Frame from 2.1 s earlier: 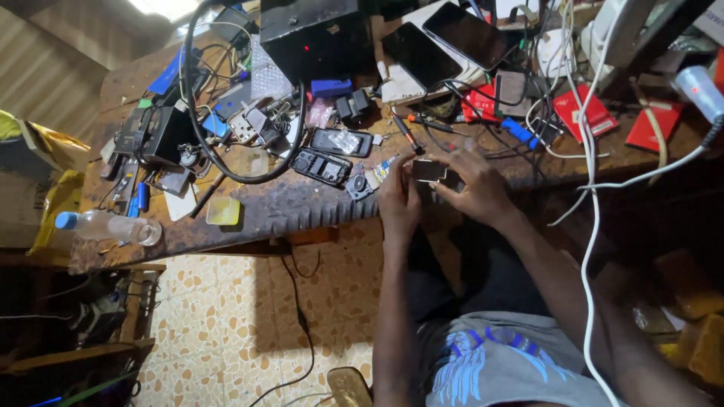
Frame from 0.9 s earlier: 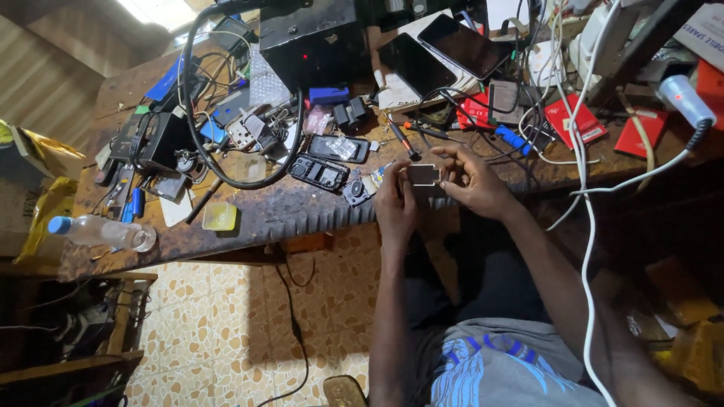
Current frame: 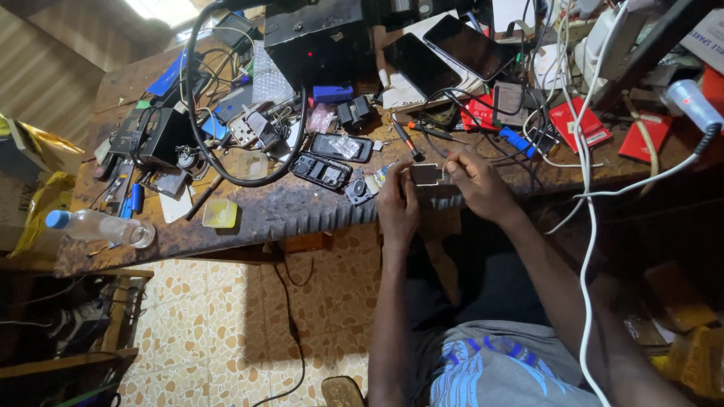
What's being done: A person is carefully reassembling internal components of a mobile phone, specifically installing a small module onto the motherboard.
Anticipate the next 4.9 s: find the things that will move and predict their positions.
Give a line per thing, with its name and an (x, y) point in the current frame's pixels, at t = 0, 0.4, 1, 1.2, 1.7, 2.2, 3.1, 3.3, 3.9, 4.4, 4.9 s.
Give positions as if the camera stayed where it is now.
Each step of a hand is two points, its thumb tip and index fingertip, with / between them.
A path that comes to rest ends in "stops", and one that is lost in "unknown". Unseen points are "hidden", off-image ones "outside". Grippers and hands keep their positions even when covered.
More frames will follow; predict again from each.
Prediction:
left hand: (408, 179)/(413, 162) (407, 179)/(413, 163) (408, 177)/(413, 164) (408, 176)/(413, 164) (407, 176)/(412, 164) (408, 176)/(413, 165) (404, 175)/(412, 164) (404, 174)/(411, 163) (406, 175)/(414, 163) (438, 184)/(427, 160) (434, 187)/(425, 163)
right hand: (450, 164)/(447, 172) (448, 171)/(443, 174) (447, 173)/(444, 176) (446, 174)/(444, 178) (440, 170)/(445, 179) (446, 171)/(443, 180) (439, 193)/(437, 153) (439, 186)/(436, 159) (438, 189)/(436, 160) (439, 188)/(437, 162) (442, 187)/(446, 160)

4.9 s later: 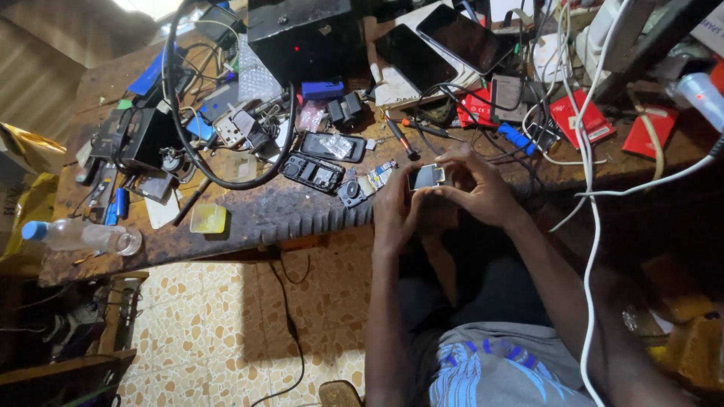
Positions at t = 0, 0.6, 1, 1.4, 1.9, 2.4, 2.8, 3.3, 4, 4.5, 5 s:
right hand: (436, 189)/(440, 160) (437, 182)/(444, 170) (438, 184)/(449, 174) (446, 171)/(445, 151) (445, 176)/(441, 151) (444, 175)/(439, 153) (445, 178)/(438, 152) (451, 166)/(444, 150) (456, 162)/(449, 150) (437, 188)/(430, 157) (433, 188)/(429, 163)

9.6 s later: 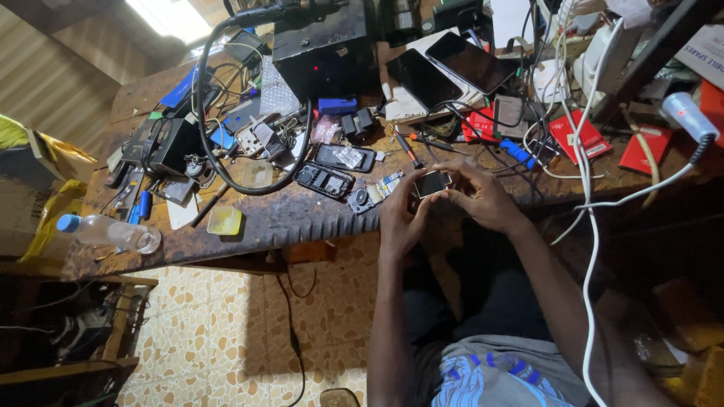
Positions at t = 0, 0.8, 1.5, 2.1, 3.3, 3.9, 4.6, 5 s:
left hand: (437, 196)/(426, 168) (429, 195)/(422, 172) (437, 195)/(427, 174) (433, 193)/(425, 169) (420, 204)/(433, 191) (440, 202)/(433, 184) (434, 199)/(432, 173) (437, 197)/(430, 172)
right hand: (438, 193)/(433, 165) (438, 190)/(434, 162) (437, 192)/(433, 165) (441, 190)/(436, 165) (442, 203)/(437, 178) (436, 206)/(436, 178) (437, 204)/(441, 175) (436, 201)/(442, 176)

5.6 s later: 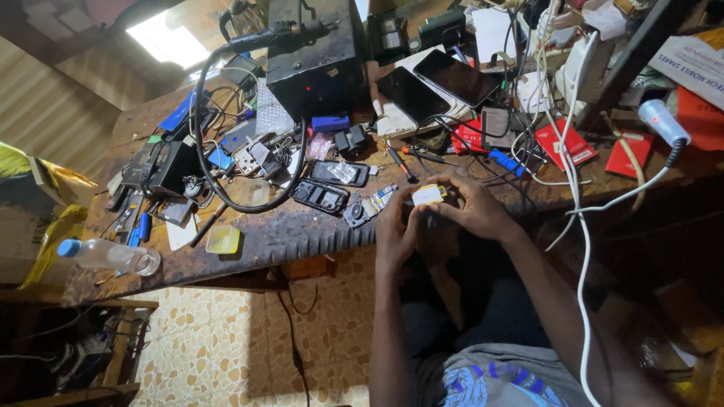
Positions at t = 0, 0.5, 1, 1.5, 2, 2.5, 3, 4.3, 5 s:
right hand: (429, 209)/(428, 183) (431, 209)/(428, 180) (430, 205)/(429, 182) (430, 208)/(428, 183) (431, 207)/(428, 183) (426, 209)/(427, 180) (428, 209)/(426, 187) (443, 195)/(436, 186) (444, 198)/(434, 188)

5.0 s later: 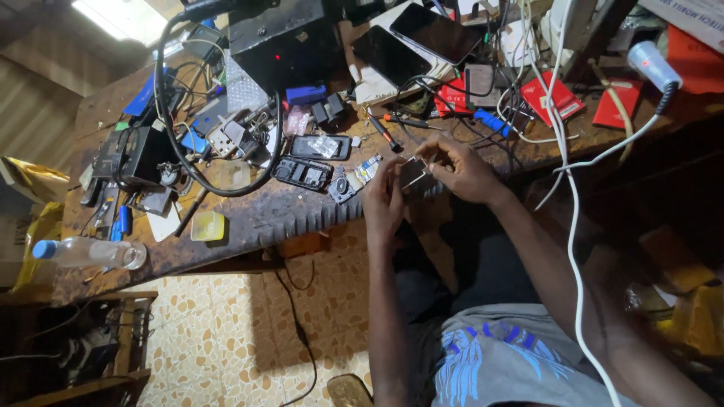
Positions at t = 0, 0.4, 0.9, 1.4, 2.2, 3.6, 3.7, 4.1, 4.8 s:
left hand: (400, 174)/(407, 159) (401, 171)/(410, 160) (400, 168)/(408, 162) (400, 168)/(404, 164) (400, 169)/(403, 165) (400, 170)/(404, 171) (396, 170)/(400, 182) (400, 168)/(398, 192) (414, 174)/(402, 161)
right hand: (429, 163)/(418, 153) (425, 157)/(417, 152) (424, 159)/(412, 151) (421, 166)/(417, 160) (419, 178)/(418, 163) (415, 176)/(414, 163) (413, 168)/(415, 168) (415, 164)/(424, 172) (414, 184)/(412, 157)

